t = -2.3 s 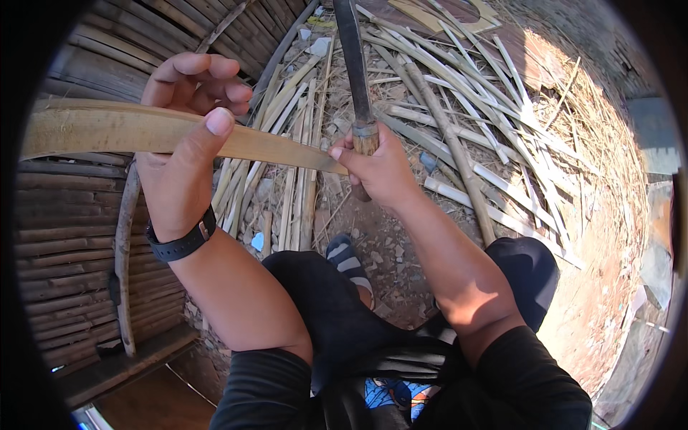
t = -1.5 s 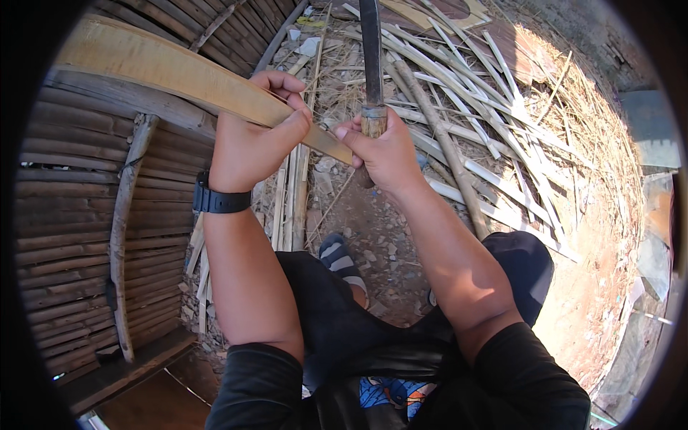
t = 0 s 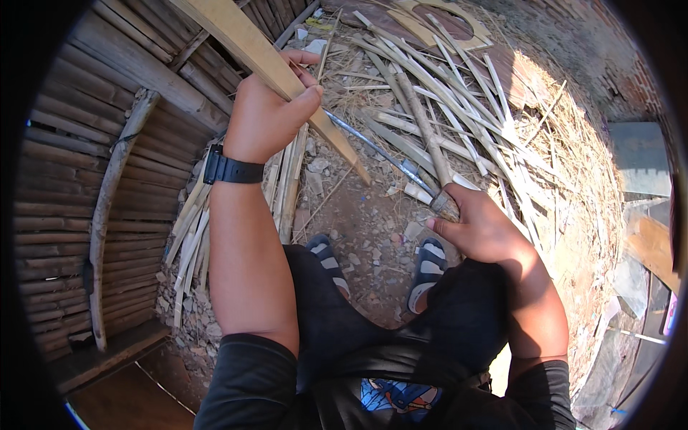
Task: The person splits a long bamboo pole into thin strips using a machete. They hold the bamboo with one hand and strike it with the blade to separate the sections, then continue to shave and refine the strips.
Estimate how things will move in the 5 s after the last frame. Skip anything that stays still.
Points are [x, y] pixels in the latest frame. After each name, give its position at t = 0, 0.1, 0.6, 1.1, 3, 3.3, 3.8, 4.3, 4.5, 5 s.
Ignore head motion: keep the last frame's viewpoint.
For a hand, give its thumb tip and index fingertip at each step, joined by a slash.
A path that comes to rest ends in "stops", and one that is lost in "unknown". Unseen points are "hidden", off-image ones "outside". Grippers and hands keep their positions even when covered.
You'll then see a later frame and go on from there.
machete with wooden handle: [392, 161] [388, 159] [365, 157] [347, 179] [483, 17] [530, 18] [533, 61] [442, 57] [373, 132] [436, 74]
long pale bamboo strip: [263, 59] [263, 56] [245, 71] [254, 87] [425, 9] [474, 14] [416, 48] [391, 46] [407, 46] [421, 67]
left hand: [319, 91]/[314, 73] [323, 82]/[306, 58] [184, 47]/[233, 27] [173, 61]/[252, 43] [395, 157]/[379, 113] [388, 124]/[372, 108] [321, 130]/[299, 129] [295, 134]/[274, 141] [299, 137]/[285, 138] [247, 175]/[242, 176]
right hand: [437, 221]/[447, 206] [428, 217]/[441, 205] [391, 199]/[405, 190] [368, 214]/[377, 203] [414, 33]/[432, 33] [481, 5]/[475, 9] [508, 110]/[522, 110] [487, 127]/[498, 109] [448, 143]/[447, 122] [490, 116]/[501, 107]

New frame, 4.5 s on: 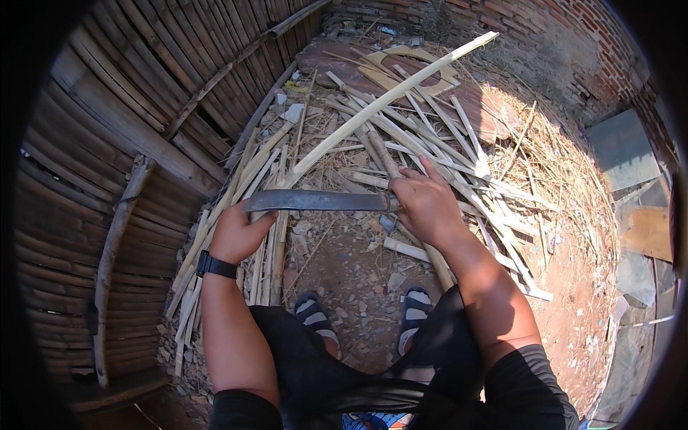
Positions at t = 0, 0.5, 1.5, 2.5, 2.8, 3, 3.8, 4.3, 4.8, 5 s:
machete with wooden handle: [339, 201] [391, 138] [346, 186] [319, 198] [379, 132] [316, 211] [319, 207] [327, 208] [379, 126] [372, 140]
long pale bamboo strip: [363, 116] [377, 135] [314, 140] [348, 148] [357, 140] [376, 145] [376, 134] [378, 147] [375, 154] [374, 152]
left hand: [276, 210]/[266, 210] [235, 244]/[231, 243] [214, 296]/[213, 301] [226, 277]/[215, 280] [246, 261]/[232, 263] [271, 242]/[254, 246] [317, 217]/[307, 218] [308, 219]/[294, 220] [298, 220]/[284, 220] [295, 221]/[280, 222]
right hand: [408, 201]/[402, 183] [446, 168]/[455, 157] [420, 193]/[410, 143] [390, 214]/[392, 194] [409, 189]/[418, 181] [378, 211]/[391, 198] [383, 221]/[386, 204] [386, 208]/[391, 195] [414, 176]/[424, 170] [408, 191]/[416, 177]

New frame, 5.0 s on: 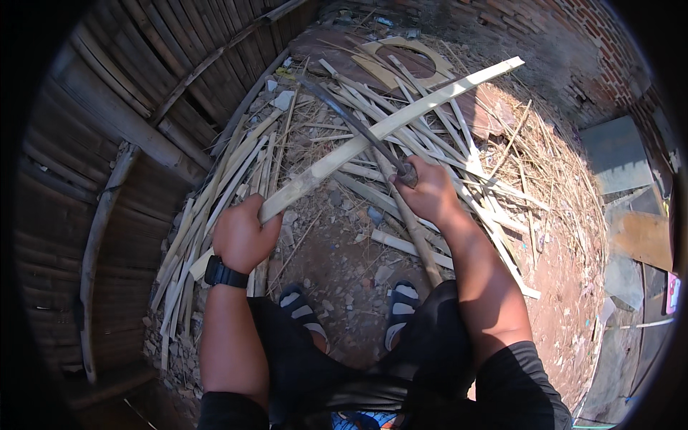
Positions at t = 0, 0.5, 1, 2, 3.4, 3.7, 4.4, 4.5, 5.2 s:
machete with wooden handle: [361, 128] [360, 140] [365, 132] [366, 139] [412, 130] [412, 132] [363, 120] [329, 148] [333, 161]
long pale bamboo strip: [363, 141] [375, 123] [334, 155] [308, 170] [295, 206] [290, 208] [287, 163] [312, 145] [359, 133]
left hand: [278, 213]/[263, 213] [269, 210]/[256, 210] [166, 303]/[158, 305] [154, 354]/[146, 361] [132, 347]/[130, 363] [130, 350]/[127, 364] [157, 317]/[147, 321] [183, 276]/[172, 276] [286, 206]/[269, 206]
right hand: [397, 183]/[406, 169] [408, 174]/[421, 168] [415, 174]/[425, 163] [426, 173]/[431, 163] [439, 180]/[446, 171] [442, 180]/[447, 171] [405, 175]/[409, 161] [391, 183]/[391, 163] [381, 201]/[382, 188]

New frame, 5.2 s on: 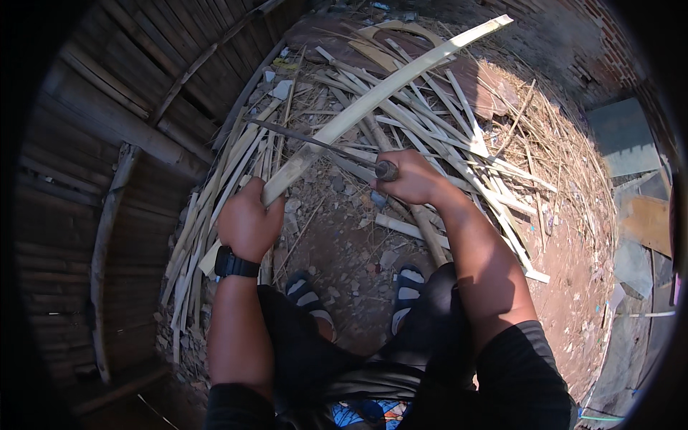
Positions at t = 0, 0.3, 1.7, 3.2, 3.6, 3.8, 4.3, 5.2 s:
machete with wooden handle: [326, 146] [297, 174] [355, 112] [375, 160] [371, 158] [362, 165] [345, 162] [364, 137]
long pale bamboo strip: [349, 116] [348, 121] [342, 135] [311, 145] [301, 143] [300, 148] [307, 147] [328, 163]
left hand: [280, 194]/[263, 195] [282, 194]/[270, 191] [283, 208]/[271, 207] [277, 192]/[246, 201] [272, 190]/[243, 199] [273, 191]/[245, 199] [278, 192]/[250, 200] [292, 201]/[263, 204]
right hand: [376, 184]/[377, 171] [366, 188]/[367, 172] [387, 164]/[391, 149] [444, 186]/[447, 166] [437, 188]/[446, 165] [421, 195]/[433, 171] [394, 192]/[412, 175] [394, 176]/[411, 160]

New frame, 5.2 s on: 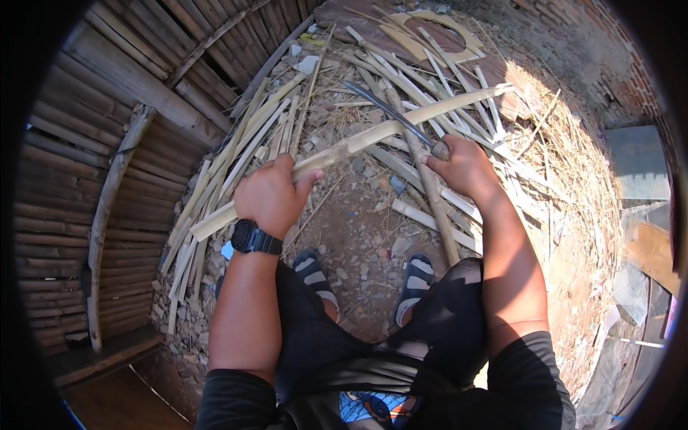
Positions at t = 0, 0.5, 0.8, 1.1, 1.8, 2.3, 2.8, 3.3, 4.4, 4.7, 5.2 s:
machete with wooden handle: [400, 118] [492, 85] [524, 97] [531, 97] [531, 79] [537, 83] [574, 108] [486, 58] [368, 128] [272, 178] [309, 175]
long pale bamboo strip: [363, 139] [400, 120] [432, 112] [453, 103] [465, 85] [463, 91] [491, 107] [467, 62] [181, 191] [175, 195] [181, 188]
left hand: [321, 173]/[288, 173] [341, 167]/[306, 167] [361, 167]/[328, 171] [369, 167]/[340, 166] [359, 144]/[357, 143] [339, 134]/[337, 135] [226, 143]/[212, 142] outside unknown
right hand: [426, 162]/[444, 148] [450, 101]/[457, 109] [474, 87]/[482, 92] [484, 85]/[493, 87] [468, 86]/[483, 84] [475, 83]/[491, 84] [522, 98]/[532, 99] [443, 120]/[455, 105] [413, 177]/[417, 162] [311, 225]/[320, 206] [318, 228]/[327, 215]

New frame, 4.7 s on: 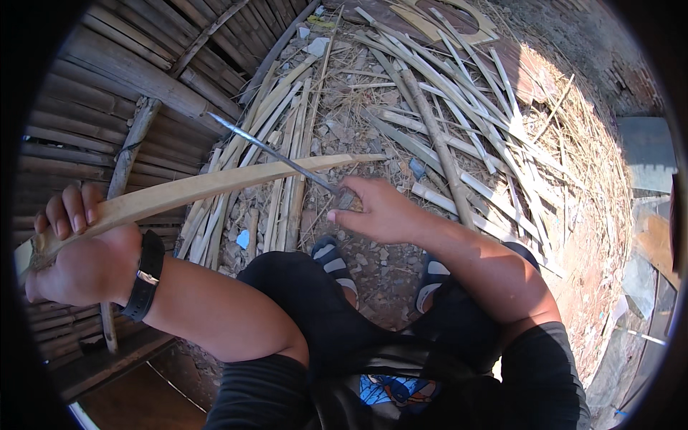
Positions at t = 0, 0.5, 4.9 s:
machete with wooden handle: [292, 164] [329, 159] [295, 171]
long pale bamboo strip: [188, 189] [194, 181] [185, 237]
left hand: [34, 284]/[49, 224] [31, 267]/[54, 207] [47, 274]/[45, 293]

